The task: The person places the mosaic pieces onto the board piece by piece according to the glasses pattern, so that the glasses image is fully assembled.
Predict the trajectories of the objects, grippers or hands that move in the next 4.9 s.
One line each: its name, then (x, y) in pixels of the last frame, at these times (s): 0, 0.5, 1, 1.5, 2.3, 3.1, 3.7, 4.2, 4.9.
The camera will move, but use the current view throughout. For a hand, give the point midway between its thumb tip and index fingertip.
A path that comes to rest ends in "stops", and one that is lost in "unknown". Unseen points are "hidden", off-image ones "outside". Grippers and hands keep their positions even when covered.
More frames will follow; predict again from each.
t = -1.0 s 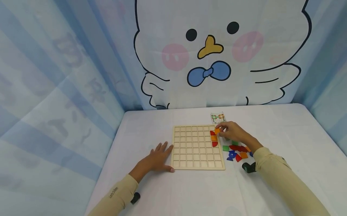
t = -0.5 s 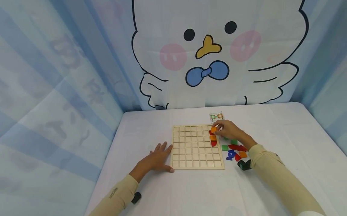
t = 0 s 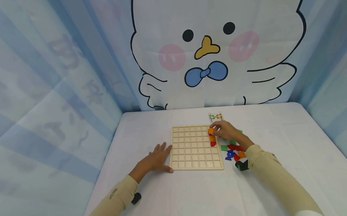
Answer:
right hand: (211, 131) (207, 133) (206, 133) (207, 131) (232, 131) (242, 136) stops

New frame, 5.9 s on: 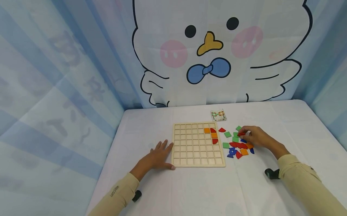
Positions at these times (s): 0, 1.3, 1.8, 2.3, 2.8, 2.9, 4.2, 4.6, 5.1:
red quarter-circle tile: (241, 134) (207, 130) (201, 130) stops
right hand: (239, 135) (206, 130) (200, 130) (202, 130) (202, 130) (202, 131) (236, 135) (244, 142) (248, 145)

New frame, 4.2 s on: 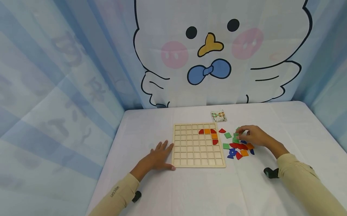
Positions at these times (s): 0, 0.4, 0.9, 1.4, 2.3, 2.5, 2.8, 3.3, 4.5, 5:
orange square tile: (250, 146) (250, 146) (250, 145) (250, 145) (241, 140) (233, 138) (224, 135) (211, 135) (202, 136) (202, 137)
right hand: (236, 136) (244, 143) (248, 146) (247, 145) (238, 141) (232, 139) (223, 136) (211, 135) (201, 136) (202, 136)

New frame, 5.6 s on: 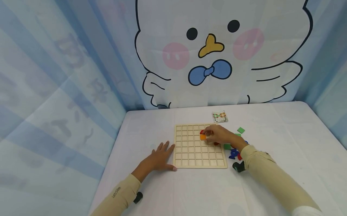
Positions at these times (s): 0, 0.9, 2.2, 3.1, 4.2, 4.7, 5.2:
red quarter-circle tile: hidden (235, 146) (234, 142) (221, 139) (207, 142) (205, 142) (204, 143)
right hand: (204, 137) (231, 142) (233, 143) (218, 141) (207, 143) stops

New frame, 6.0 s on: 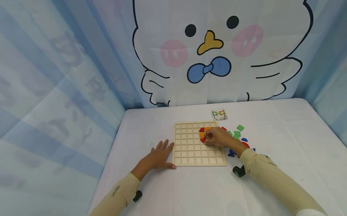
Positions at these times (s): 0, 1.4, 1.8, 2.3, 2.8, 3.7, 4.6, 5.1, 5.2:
orange square tile: (245, 151) (245, 151) (245, 151) (245, 150) (245, 150) (248, 150) (248, 148) (238, 145) (235, 145)
right hand: (206, 141) (234, 142) (241, 149) (241, 151) (242, 152) (243, 152) (242, 150) (233, 147) (231, 147)

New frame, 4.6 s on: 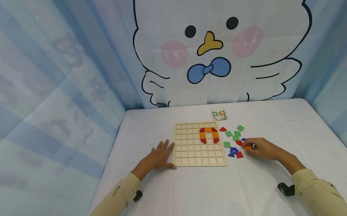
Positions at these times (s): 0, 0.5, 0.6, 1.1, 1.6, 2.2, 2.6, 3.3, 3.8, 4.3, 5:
orange square tile: (248, 148) (238, 145) (235, 145) (225, 144) (220, 143) (214, 141) (211, 141) stops
right hand: (243, 150) (233, 147) (231, 147) (222, 145) (218, 144) (214, 142) (210, 141) (209, 141) (211, 141) (216, 136) (244, 137)

